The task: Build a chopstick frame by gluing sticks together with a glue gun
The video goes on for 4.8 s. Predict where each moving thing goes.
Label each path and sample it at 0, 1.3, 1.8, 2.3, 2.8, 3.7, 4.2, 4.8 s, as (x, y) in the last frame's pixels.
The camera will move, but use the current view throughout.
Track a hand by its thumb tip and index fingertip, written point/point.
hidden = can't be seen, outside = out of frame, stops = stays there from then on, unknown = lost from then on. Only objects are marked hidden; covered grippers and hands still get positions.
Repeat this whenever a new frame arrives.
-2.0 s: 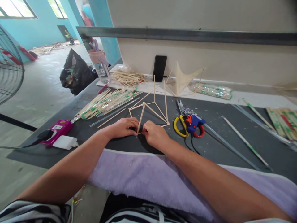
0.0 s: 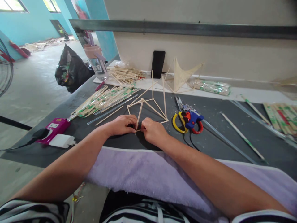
left hand: (137, 131)/(137, 131) (137, 131)/(136, 131) (136, 131)/(136, 131) (134, 129)/(136, 130) (127, 125)/(134, 129) (127, 127)/(135, 125) (135, 132)/(135, 131) (137, 133)/(135, 133)
right hand: (144, 129)/(143, 130) (144, 129)/(143, 130) (144, 129)/(143, 130) (142, 129)/(142, 132) (147, 134)/(142, 132) (168, 122)/(164, 112) (162, 119)/(163, 117) (164, 118)/(163, 115)

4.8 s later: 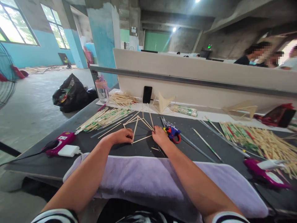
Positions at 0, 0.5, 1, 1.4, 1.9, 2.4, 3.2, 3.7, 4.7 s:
left hand: (133, 142)/(131, 144) (127, 137)/(127, 139) (126, 132)/(126, 134) (123, 130)/(126, 130) (120, 131)/(122, 130) (121, 131)/(122, 131) (137, 139)/(136, 138) (135, 137)/(132, 140) (130, 124)/(129, 125)
right hand: (154, 132)/(153, 130) (152, 136)/(153, 134) (148, 142)/(150, 141) (145, 145)/(144, 144) (147, 145)/(144, 144) (145, 145)/(144, 145) (153, 136)/(149, 136) (150, 139)/(146, 138) (161, 129)/(161, 123)

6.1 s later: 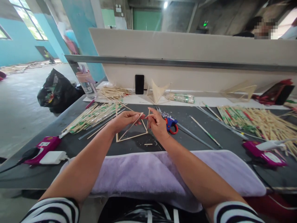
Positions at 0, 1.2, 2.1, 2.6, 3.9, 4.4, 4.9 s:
blue glue gun: (170, 122) (170, 122) (169, 122) (175, 109) (176, 116) (167, 126) (164, 127)
left hand: (141, 116)/(145, 116) (140, 119)/(144, 112) stops
right hand: (149, 117)/(148, 109) (143, 119)/(141, 110) (166, 118)/(172, 122) (171, 115)/(171, 116) (166, 124)/(166, 122) (158, 131)/(160, 129) (156, 131)/(159, 129)

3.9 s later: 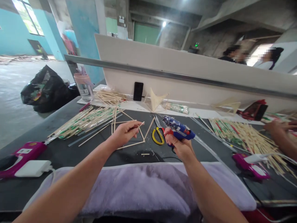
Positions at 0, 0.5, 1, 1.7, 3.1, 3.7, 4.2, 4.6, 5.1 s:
blue glue gun: (179, 128) (169, 137) (165, 138) (166, 136) (167, 134) (163, 136) stops
right hand: (167, 134)/(166, 133) (159, 141)/(160, 139) (156, 141)/(159, 139) (155, 140)/(159, 137) (157, 137)/(161, 135) stops

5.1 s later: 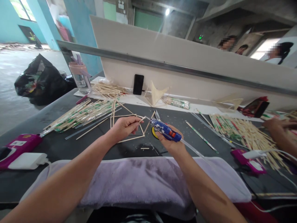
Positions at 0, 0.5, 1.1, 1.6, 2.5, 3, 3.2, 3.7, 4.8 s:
blue glue gun: (166, 130) (172, 129) (169, 130) stops
right hand: (155, 131)/(159, 131) (160, 132)/(162, 133) (167, 127)/(165, 130) (164, 121)/(165, 123) (149, 115)/(147, 117) (147, 116)/(144, 118) (145, 116)/(144, 118) (144, 117)/(142, 119) (142, 117)/(141, 120)

